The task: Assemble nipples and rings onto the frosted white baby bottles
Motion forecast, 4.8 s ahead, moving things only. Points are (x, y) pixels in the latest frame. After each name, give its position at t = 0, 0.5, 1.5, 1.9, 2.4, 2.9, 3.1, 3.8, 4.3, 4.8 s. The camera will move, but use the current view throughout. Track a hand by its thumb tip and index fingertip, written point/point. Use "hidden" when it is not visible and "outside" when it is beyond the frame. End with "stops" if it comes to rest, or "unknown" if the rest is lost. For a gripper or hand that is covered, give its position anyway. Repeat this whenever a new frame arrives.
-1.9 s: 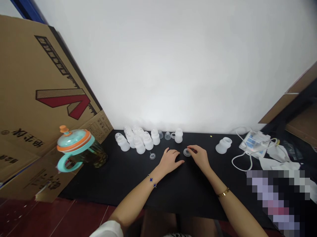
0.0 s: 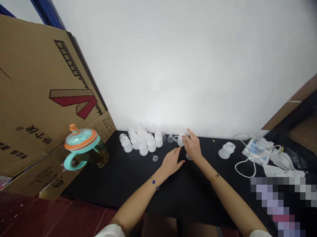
clear nipple with screw ring: (189, 157) (189, 157) (188, 153) (191, 150) stops
frosted white baby bottle: (181, 139) (178, 150) (178, 152) (179, 153) (180, 152) (181, 153) stops
left hand: (184, 160)/(183, 147) (183, 155)/(178, 143) (183, 153)/(177, 146) (184, 154)/(179, 148) (184, 159)/(180, 148) (182, 160)/(182, 149) (183, 160)/(182, 148) (185, 161)/(184, 149) stops
right hand: (184, 138)/(182, 136) (182, 145)/(183, 146) (190, 149)/(190, 149) (194, 145)/(192, 145) stops

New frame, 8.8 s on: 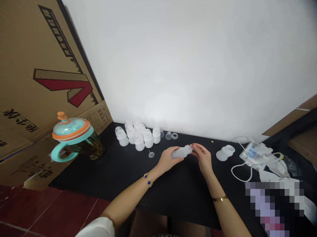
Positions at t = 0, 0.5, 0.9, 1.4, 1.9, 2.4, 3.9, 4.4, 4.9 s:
right hand: (194, 146)/(193, 144) (194, 146)/(193, 146) (193, 145)/(194, 148) (193, 145)/(194, 150) (194, 145)/(196, 153) (194, 145)/(198, 156) (194, 146)/(190, 145) (193, 146)/(192, 146) (194, 146)/(196, 151)

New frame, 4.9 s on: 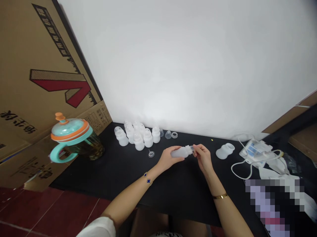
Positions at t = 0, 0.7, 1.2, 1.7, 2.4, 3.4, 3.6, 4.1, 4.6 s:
right hand: (193, 145)/(196, 150) (192, 144)/(197, 151) (193, 144)/(192, 145) (192, 145)/(189, 145) (191, 146)/(188, 146) stops

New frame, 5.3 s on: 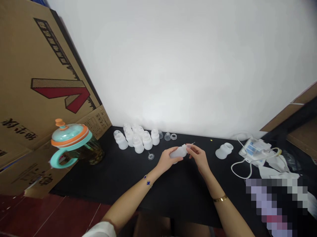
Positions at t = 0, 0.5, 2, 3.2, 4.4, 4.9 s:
clear nipple with screw ring: (186, 149) (186, 149) (185, 143) (181, 138) (186, 147) (187, 148)
clear dome bottle cap: (167, 137) (167, 137) (167, 137) (177, 134) (194, 142) (189, 144)
left hand: (183, 158)/(181, 149) (183, 158)/(182, 148) (184, 156)/(182, 150) (178, 151)/(178, 145) stops
right hand: (187, 148)/(185, 145) (186, 147)/(186, 145) (191, 144)/(184, 143) (177, 136)/(179, 132) (198, 140)/(195, 141) (191, 142)/(189, 142)

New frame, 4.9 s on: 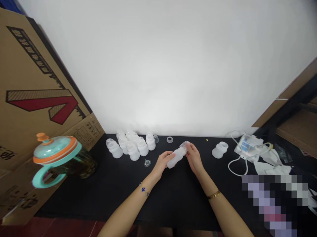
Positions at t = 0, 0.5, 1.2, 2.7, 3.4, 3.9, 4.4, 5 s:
right hand: (187, 144)/(185, 144) (186, 144)/(184, 144) (185, 145)/(184, 144) (184, 146)/(181, 143) (183, 147)/(181, 142) (183, 147)/(180, 143) (184, 148)/(182, 143) (182, 146)/(181, 150)

